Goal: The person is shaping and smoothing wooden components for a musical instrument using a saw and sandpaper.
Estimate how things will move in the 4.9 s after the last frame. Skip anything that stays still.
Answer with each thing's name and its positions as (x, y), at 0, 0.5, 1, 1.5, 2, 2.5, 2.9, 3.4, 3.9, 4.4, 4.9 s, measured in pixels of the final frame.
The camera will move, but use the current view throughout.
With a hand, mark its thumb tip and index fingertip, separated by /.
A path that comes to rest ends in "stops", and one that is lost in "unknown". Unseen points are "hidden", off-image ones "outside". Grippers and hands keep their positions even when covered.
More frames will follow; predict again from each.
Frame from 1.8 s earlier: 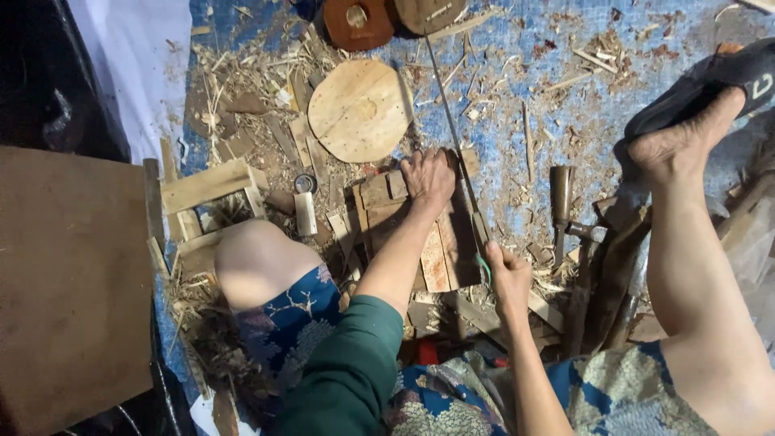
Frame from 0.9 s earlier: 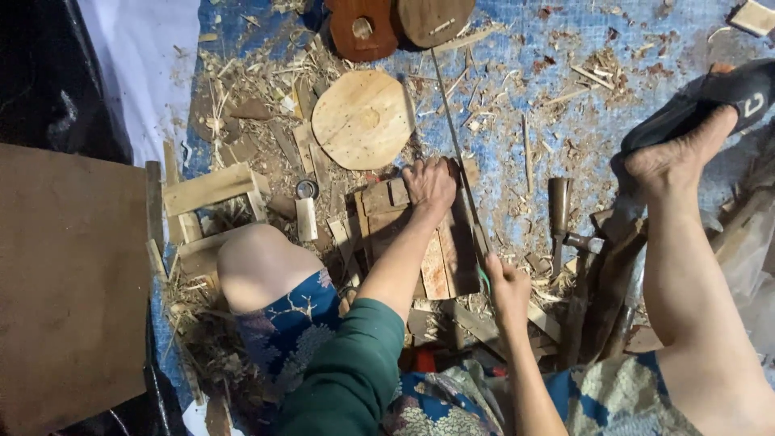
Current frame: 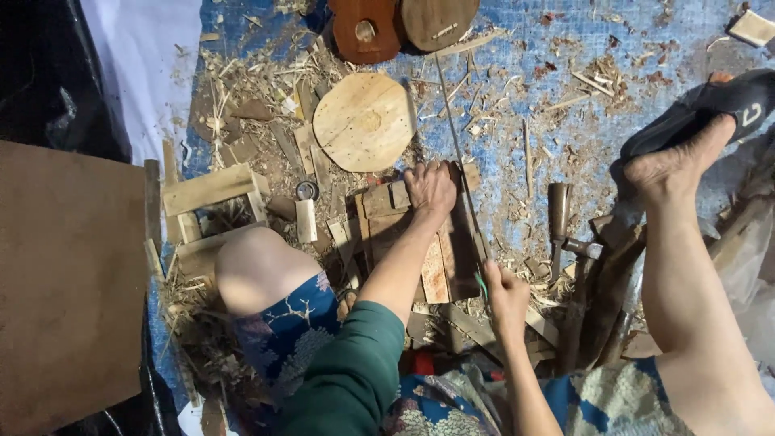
hand saw: (467, 196) (479, 229) (478, 220) (482, 228) (482, 228) (479, 219) (480, 227) (480, 224) (480, 219) (479, 212) (479, 209)
right hand: (489, 264)/(478, 277) (500, 303)/(493, 321) (493, 293)/(490, 319) (498, 298)/(495, 323) (502, 307)/(495, 315) (497, 286)/(498, 319) (498, 302)/(494, 326) (494, 293)/(493, 320) (498, 292)/(497, 318) (499, 280)/(495, 308) (494, 271)/(492, 300)

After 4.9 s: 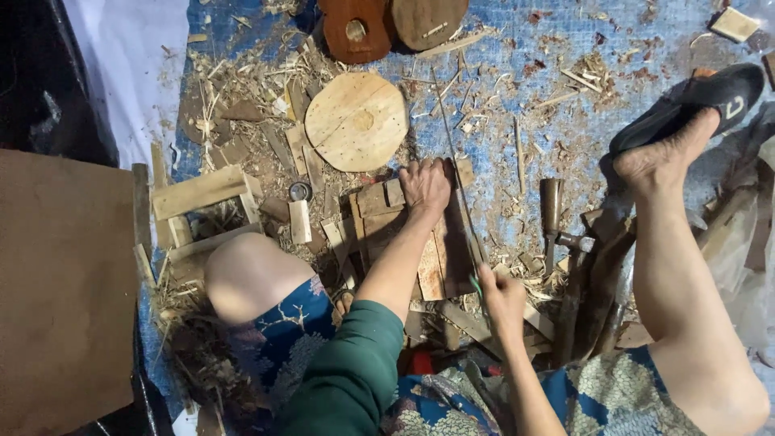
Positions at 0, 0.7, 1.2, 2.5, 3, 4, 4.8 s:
right hand: (483, 267)/(482, 296) (484, 288)/(486, 315) (480, 280)/(480, 307) (479, 267)/(479, 297) (486, 274)/(486, 303) (471, 251)/(467, 274) (476, 260)/(477, 285)

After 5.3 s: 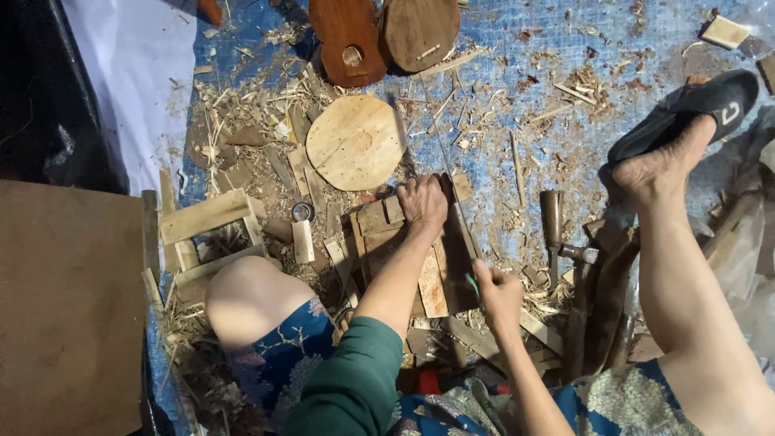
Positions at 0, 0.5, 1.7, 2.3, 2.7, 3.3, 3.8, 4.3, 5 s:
hand saw: (458, 208) (454, 209) (469, 241) (469, 237) (470, 248) (474, 249) (473, 247) (468, 228) (467, 234)
left hand: (435, 185)/(435, 188) (433, 186)/(434, 187) (435, 186)/(436, 188) (436, 192)/(438, 183) (435, 177)/(433, 173) (438, 205)/(426, 180) (438, 192)/(427, 182) (442, 180)/(439, 177) (440, 193)/(439, 182)
right hand: (476, 265)/(477, 291) (472, 266)/(474, 293) (490, 303)/(491, 332) (490, 297)/(491, 328) (493, 313)/(491, 337) (499, 322)/(496, 349) (498, 319)/(497, 347) (485, 284)/(487, 308) (488, 297)/(485, 320)

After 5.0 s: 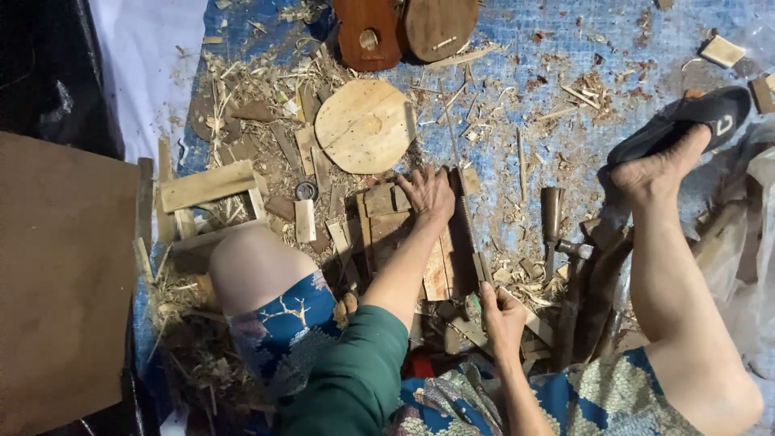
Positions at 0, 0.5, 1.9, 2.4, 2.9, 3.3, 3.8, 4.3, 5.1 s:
hand saw: (470, 224) (475, 225) (468, 210) (468, 197) (467, 205) (469, 205) (475, 235) (481, 249) (497, 259)
small wooden plank: (457, 184) (455, 182) (454, 182) (454, 181) (452, 180) (456, 180) (454, 178) (446, 176) (426, 185)
left hand: (442, 184)/(442, 173) (439, 177)/(439, 175) (440, 176)/(440, 181) (437, 176)/(436, 184) (441, 175)/(439, 180) (438, 179)/(440, 177) (445, 167)/(439, 176) (433, 183)/(424, 165) (391, 186)/(384, 175)
right hand: (486, 286)/(481, 309) (484, 285)/(483, 312) (479, 262)/(478, 289) (475, 253)/(474, 280) (477, 260)/(478, 287) (481, 257)/(475, 280) (490, 299)/(488, 327) (488, 302)/(484, 329) (497, 305)/(489, 334)

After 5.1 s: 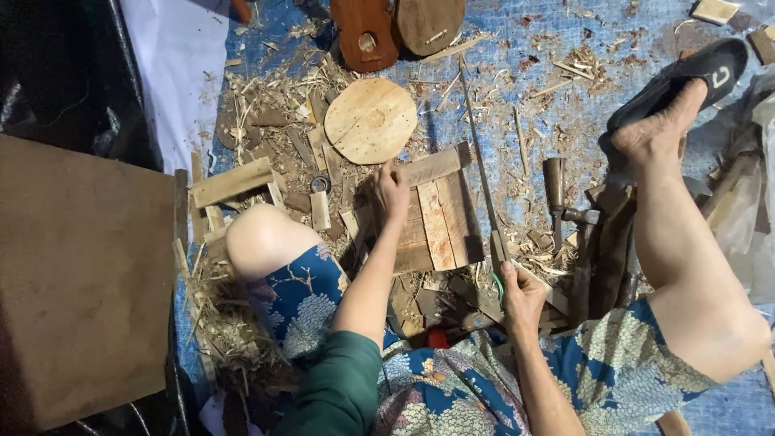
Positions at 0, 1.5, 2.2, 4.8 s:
hand saw: (487, 194) (512, 151) stops
small wooden plank: (434, 166) (476, 178) (498, 176) (492, 192)
left hand: (401, 169)/(394, 161) (483, 192)/(463, 176) (497, 196)/(493, 170) (324, 168)/(318, 155)
right hand: (505, 261)/(500, 290) (541, 214)/(556, 208) (531, 207)/(547, 181) (624, 117)/(661, 64)

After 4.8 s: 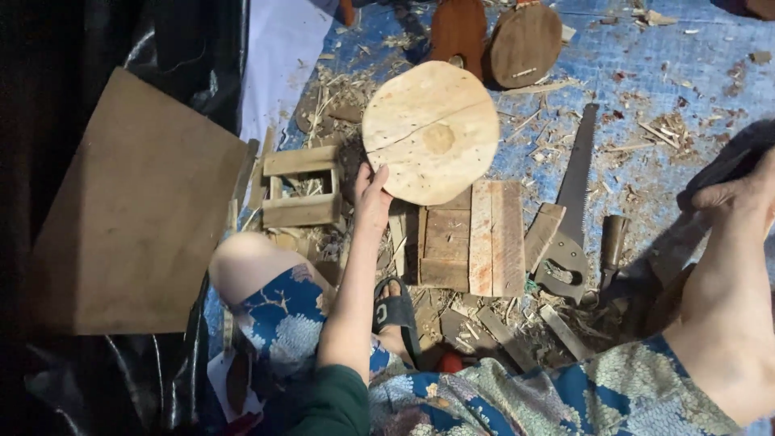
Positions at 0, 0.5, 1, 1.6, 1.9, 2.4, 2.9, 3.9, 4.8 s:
round pale wooden disc: (430, 133) (432, 153) (461, 162) (515, 233) (508, 231) (477, 202) (471, 233) (458, 197) (456, 190)
long-handled curved billhook knife: hidden (701, 254) (609, 243) (601, 220) (600, 217) (556, 227) (559, 219) (540, 220) (534, 227)
left hand: (384, 169)/(381, 157) (377, 183)/(364, 173) (409, 190)/(409, 181) (495, 263)/(502, 261) (478, 254)/(490, 247) (416, 220)/(412, 205) (445, 236)/(442, 219) (437, 202)/(440, 193) (434, 197)/(439, 184)
right hand: (699, 194)/(753, 149) (722, 256)/(693, 258) (607, 231)/(604, 229) (602, 218)/(595, 216) (600, 215)/(596, 214) (542, 219)/(549, 220) (534, 212)/(546, 209) (545, 232)/(544, 226) (534, 234)/(536, 234)

